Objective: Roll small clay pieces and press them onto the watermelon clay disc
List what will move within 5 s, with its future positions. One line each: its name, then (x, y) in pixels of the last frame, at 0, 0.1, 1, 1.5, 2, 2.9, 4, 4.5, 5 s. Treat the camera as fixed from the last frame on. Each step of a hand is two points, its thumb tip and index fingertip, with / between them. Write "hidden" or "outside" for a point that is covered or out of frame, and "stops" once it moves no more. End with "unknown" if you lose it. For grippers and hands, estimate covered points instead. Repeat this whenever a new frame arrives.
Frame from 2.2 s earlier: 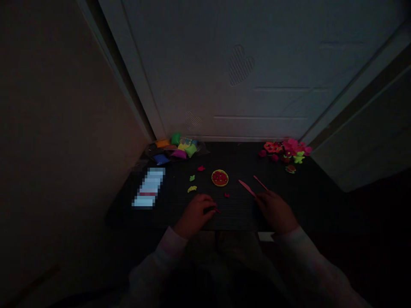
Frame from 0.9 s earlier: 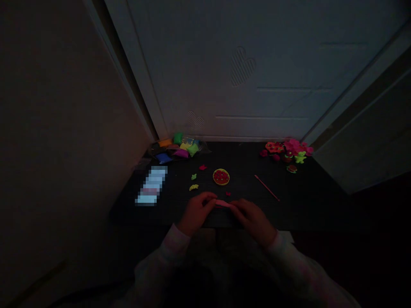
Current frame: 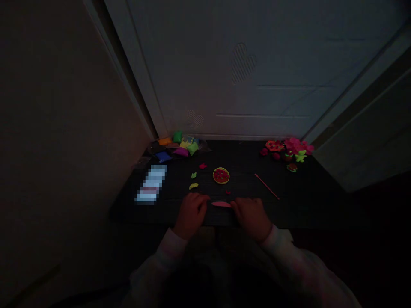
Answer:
pink plastic clay knife: (227, 205) (227, 206) (224, 206) (224, 207) (225, 207) (227, 206) hidden (246, 193) (253, 197)
red clay piece: hidden hidden hidden hidden hidden (217, 200) hidden (213, 202) (224, 206)
left hand: (205, 202)/(212, 200) (206, 206)/(214, 203) (211, 212)/(220, 206) (212, 215)/(219, 207) (212, 215)/(219, 208) (213, 202)/(216, 192) (221, 209)/(222, 205) (210, 197)/(211, 197) (218, 202)/(219, 203)
right hand: (232, 203)/(234, 210) (231, 203)/(234, 210) (228, 205)/(232, 210) (227, 205)/(233, 210) (227, 205)/(232, 211) (231, 205)/(234, 221) (227, 207)/(228, 221) (247, 197)/(246, 204) (232, 209)/(228, 202)

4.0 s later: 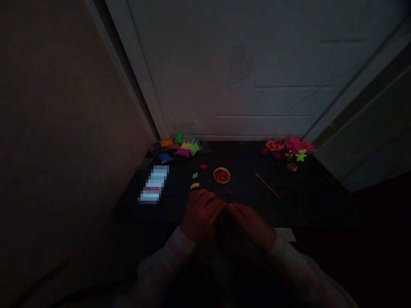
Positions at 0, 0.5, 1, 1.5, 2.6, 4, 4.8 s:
red clay piece: hidden (214, 200) (224, 204) (224, 207) (227, 210) (226, 205) hidden
left hand: (222, 207)/(223, 204) (211, 196)/(212, 196) (219, 200)/(220, 201) (221, 209)/(221, 207) (215, 212)/(221, 208) (217, 210)/(227, 207) (216, 209)/(224, 206)
right hand: (228, 205)/(229, 219) (248, 196)/(246, 203) (232, 207)/(229, 200) (226, 209)/(223, 208) (230, 223)/(223, 214) (232, 221)/(226, 209) (233, 219)/(227, 207)

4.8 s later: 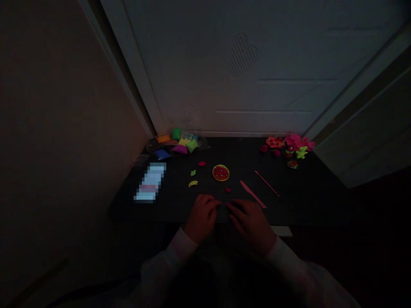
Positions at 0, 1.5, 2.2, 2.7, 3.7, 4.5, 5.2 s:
red clay piece: hidden hidden (226, 205) (220, 201) (225, 201) (227, 206) (228, 217)
small red clay bit: (227, 190) (227, 190) (227, 190) (227, 189) (227, 200) hidden hidden
left hand: (215, 208)/(223, 204) (218, 206)/(223, 204) (228, 210)/(228, 205) (221, 206)/(222, 202) (222, 205)/(224, 201) (223, 210)/(223, 206) (227, 225)/(228, 218)
right hand: (232, 217)/(226, 206) (233, 206)/(229, 204) (229, 208)/(224, 210) (228, 192)/(226, 189) (228, 204)/(226, 202) (228, 212)/(225, 206) (232, 223)/(229, 220)

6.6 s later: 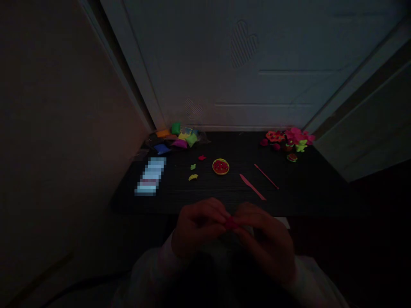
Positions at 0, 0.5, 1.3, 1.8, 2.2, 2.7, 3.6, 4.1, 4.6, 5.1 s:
red clay piece: (231, 223) (228, 196) (227, 182) stops
light green clay piece: (193, 167) (193, 167) (193, 166) (210, 178) (215, 188) (223, 204) (194, 165) (192, 164) stops
left hand: (228, 230)/(228, 228) (214, 199)/(213, 195) (196, 169)/(196, 165) (212, 180)/(211, 176) (222, 198)/(223, 200) (223, 203)/(223, 206) (192, 167)/(195, 166) (192, 167)/(194, 165) stops
right hand: (235, 231)/(230, 225) (232, 201)/(229, 198) (229, 187)/(227, 185) (233, 187)/(229, 181) (225, 202)/(217, 196) (233, 196)/(230, 196) (234, 189)/(231, 193) (227, 197)/(224, 195) (225, 198)/(222, 197) (223, 208)/(218, 199)

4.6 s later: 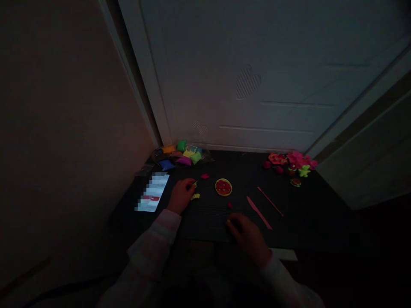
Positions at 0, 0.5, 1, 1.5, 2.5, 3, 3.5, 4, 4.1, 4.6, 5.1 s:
right hand: (229, 223)/(225, 221) (225, 234)/(221, 222) (226, 239)/(222, 222) (224, 239)/(223, 220) (225, 243)/(222, 225) (227, 239)/(225, 223) (228, 222)/(226, 219) (227, 229)/(226, 215) (224, 232)/(223, 216) (226, 221)/(227, 215) (233, 222)/(229, 215)

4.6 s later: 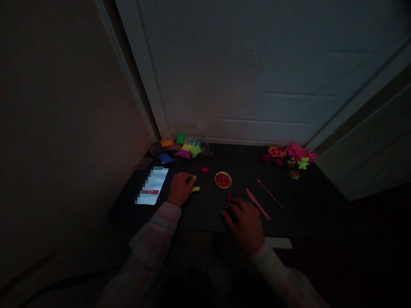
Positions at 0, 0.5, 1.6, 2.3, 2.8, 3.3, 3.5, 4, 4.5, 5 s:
right hand: (225, 212)/(226, 207) (232, 213)/(228, 206) (230, 215)/(229, 208) (226, 226)/(223, 212) (232, 220)/(229, 208) (223, 224)/(223, 208) (224, 223)/(224, 207) (223, 226)/(223, 208) (226, 227)/(224, 210) (228, 229)/(226, 212)

